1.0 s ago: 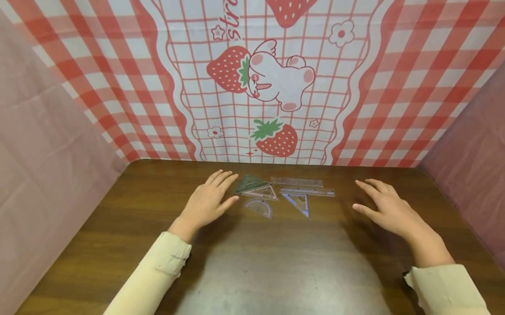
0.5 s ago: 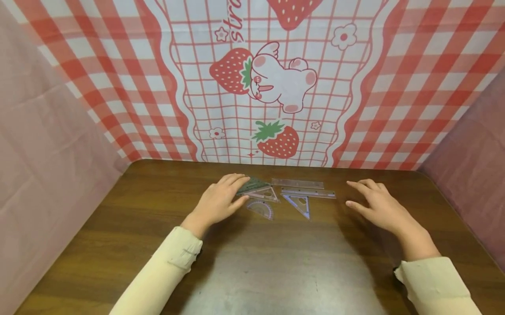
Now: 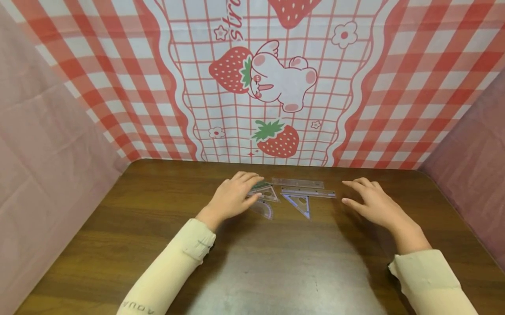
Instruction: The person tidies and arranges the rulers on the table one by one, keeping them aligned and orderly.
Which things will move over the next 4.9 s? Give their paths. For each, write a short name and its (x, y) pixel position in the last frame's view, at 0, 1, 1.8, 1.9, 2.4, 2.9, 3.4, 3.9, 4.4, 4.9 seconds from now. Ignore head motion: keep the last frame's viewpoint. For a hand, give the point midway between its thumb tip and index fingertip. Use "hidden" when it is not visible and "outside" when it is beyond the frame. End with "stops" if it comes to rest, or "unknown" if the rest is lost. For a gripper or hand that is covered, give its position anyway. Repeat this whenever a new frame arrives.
left hand: (267, 186) (286, 185) (292, 184) stops
right hand: (346, 190) (340, 186) (336, 188) (336, 189) (334, 193) (332, 193) (333, 194) stops

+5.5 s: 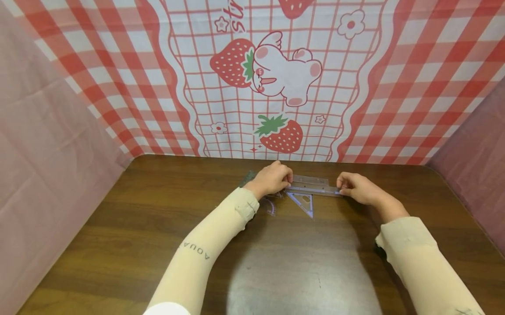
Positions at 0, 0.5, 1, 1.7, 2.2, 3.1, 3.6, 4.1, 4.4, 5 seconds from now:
clear straight ruler with blue stripe: (314, 190) (314, 190) (311, 191) (305, 194) (299, 197) (290, 204) (283, 209) (278, 212) stops
left hand: (295, 184) (295, 185) (290, 187) (284, 192) (277, 196) (267, 204) (260, 208) (254, 214) stops
right hand: (342, 189) (343, 190) (340, 190) (336, 191) (330, 192) (322, 200) (317, 203) (312, 205) stops

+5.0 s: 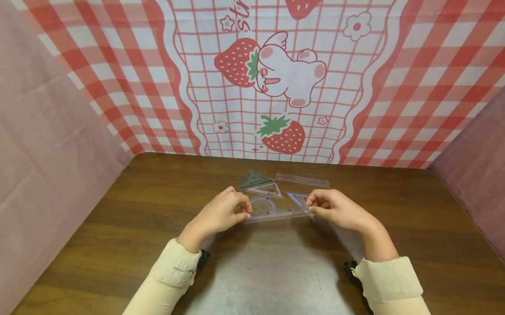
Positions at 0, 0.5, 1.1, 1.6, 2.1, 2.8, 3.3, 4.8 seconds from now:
clear straight ruler with blue stripe: (278, 214) (280, 215) (279, 220) (279, 224) (278, 223) (277, 223) (268, 225) (230, 240)
left hand: (255, 216) (257, 219) (264, 224) (267, 233) (268, 235) (269, 237) (261, 241) (222, 262)
right hand: (312, 209) (313, 205) (310, 206) (306, 203) (303, 199) (297, 194) (286, 196) (243, 209)

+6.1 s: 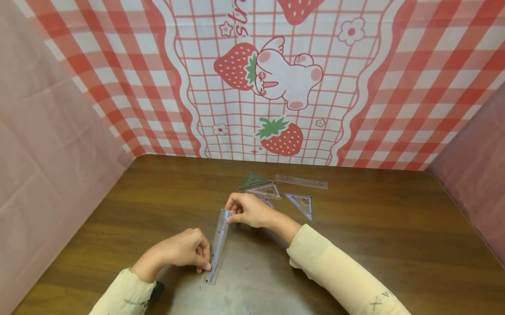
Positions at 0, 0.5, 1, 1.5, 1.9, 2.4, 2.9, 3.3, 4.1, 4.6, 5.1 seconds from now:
left hand: (213, 266) (213, 265) (213, 266) (213, 266) (213, 266) (214, 265) (223, 249) (236, 238) (258, 207) (266, 196) (269, 194)
right hand: (232, 215) (232, 217) (233, 220) (234, 222) (234, 223) (235, 223) (241, 216) (249, 208) (272, 196) (284, 193) (293, 191)

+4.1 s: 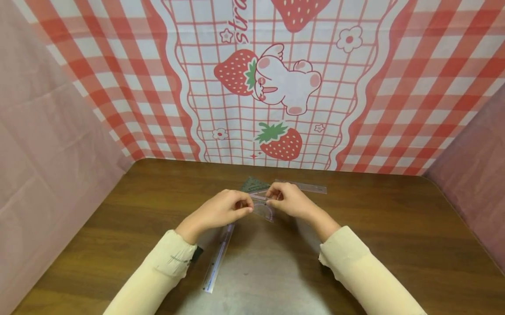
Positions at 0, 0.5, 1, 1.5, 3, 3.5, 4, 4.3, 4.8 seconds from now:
left hand: (257, 211) (265, 200) (268, 198) (272, 195) (282, 180) stops
right hand: (271, 200) (283, 197) (292, 195) (299, 193) (321, 182) (327, 184) (327, 186) stops

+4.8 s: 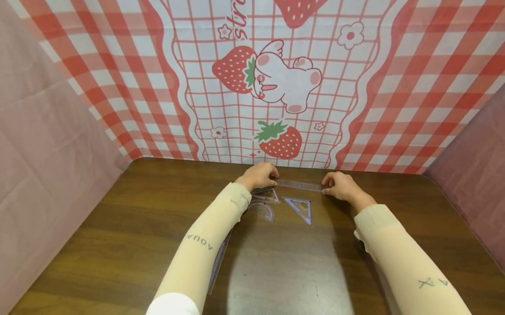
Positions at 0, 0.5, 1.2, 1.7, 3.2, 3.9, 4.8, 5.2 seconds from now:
clear pinkish straight ruler: (300, 185) (300, 185) (300, 183) (302, 184) (301, 189) (301, 188) (298, 196) (295, 198)
left hand: (282, 180) (282, 181) (282, 178) (283, 177) (280, 180) (279, 179) (272, 185) (269, 187)
right hand: (326, 188) (327, 188) (327, 187) (328, 187) (328, 190) (329, 188) (327, 197) (326, 199)

